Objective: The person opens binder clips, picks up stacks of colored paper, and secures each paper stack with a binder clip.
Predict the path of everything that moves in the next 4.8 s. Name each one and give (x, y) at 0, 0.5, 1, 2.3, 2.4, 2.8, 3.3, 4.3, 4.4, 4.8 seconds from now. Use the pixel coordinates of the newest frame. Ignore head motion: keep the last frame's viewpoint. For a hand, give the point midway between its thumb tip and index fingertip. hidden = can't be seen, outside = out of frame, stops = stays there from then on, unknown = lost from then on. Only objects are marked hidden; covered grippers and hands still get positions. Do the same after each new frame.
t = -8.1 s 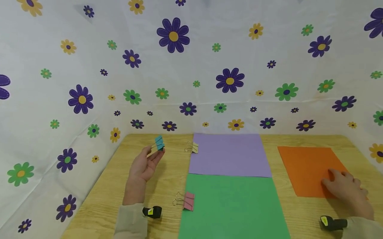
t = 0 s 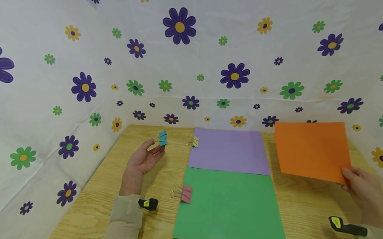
blue binder clip: (163, 138) (162, 137) (161, 137) (157, 134) (158, 134) (159, 134) (160, 134) (168, 135) stops
orange paper stack: (313, 151) (314, 145) hidden (299, 127) (299, 128) (296, 128) (290, 128) (284, 126) (283, 126) (275, 128)

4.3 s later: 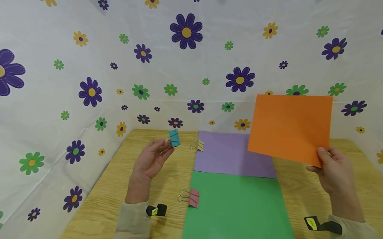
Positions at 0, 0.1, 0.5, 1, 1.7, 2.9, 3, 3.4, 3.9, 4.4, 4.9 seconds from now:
blue binder clip: (174, 138) (175, 138) (177, 139) (179, 139) (185, 142) (189, 146) (188, 146) (190, 146) (192, 145) stops
orange paper stack: (290, 128) (289, 128) (281, 130) (274, 131) (252, 137) (236, 142) (234, 143) (232, 143) (227, 144) (225, 145) (226, 149)
left hand: (160, 139) (160, 139) (162, 139) (164, 140) (171, 143) (176, 144) (176, 144) (176, 144) (178, 143) (179, 143) (180, 145)
right hand: (304, 143) (303, 143) (296, 144) (289, 143) (268, 147) (252, 152) (252, 152) (249, 153) (245, 153) (241, 155) (241, 160)

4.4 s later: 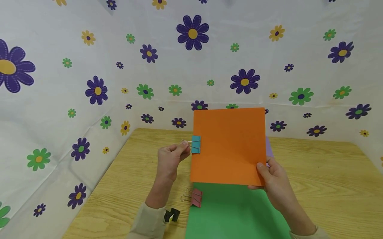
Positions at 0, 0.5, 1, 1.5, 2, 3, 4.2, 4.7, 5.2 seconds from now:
blue binder clip: (196, 145) (197, 146) (198, 145) (200, 146) (200, 146) (202, 151) (225, 155) (242, 157) (256, 165)
orange paper stack: (229, 146) (230, 150) (230, 149) (232, 149) (233, 149) (236, 152) (260, 157) (277, 161) (291, 168)
left hand: (183, 143) (184, 145) (183, 144) (185, 146) (185, 145) (186, 149) (207, 152) (223, 155) (237, 163)
right hand: (245, 157) (245, 161) (247, 159) (248, 156) (250, 158) (253, 158) (275, 164) (291, 168) (302, 175)

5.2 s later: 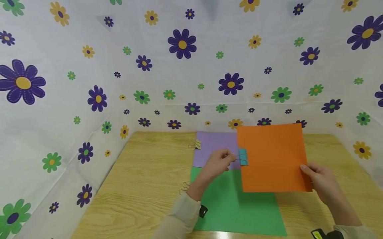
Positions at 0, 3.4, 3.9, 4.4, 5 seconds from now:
blue binder clip: (243, 157) (284, 166) (284, 168) (284, 169) hidden
orange paper stack: (274, 158) hidden hidden (308, 173) hidden
left hand: (227, 156) (262, 162) (265, 163) (269, 165) unknown

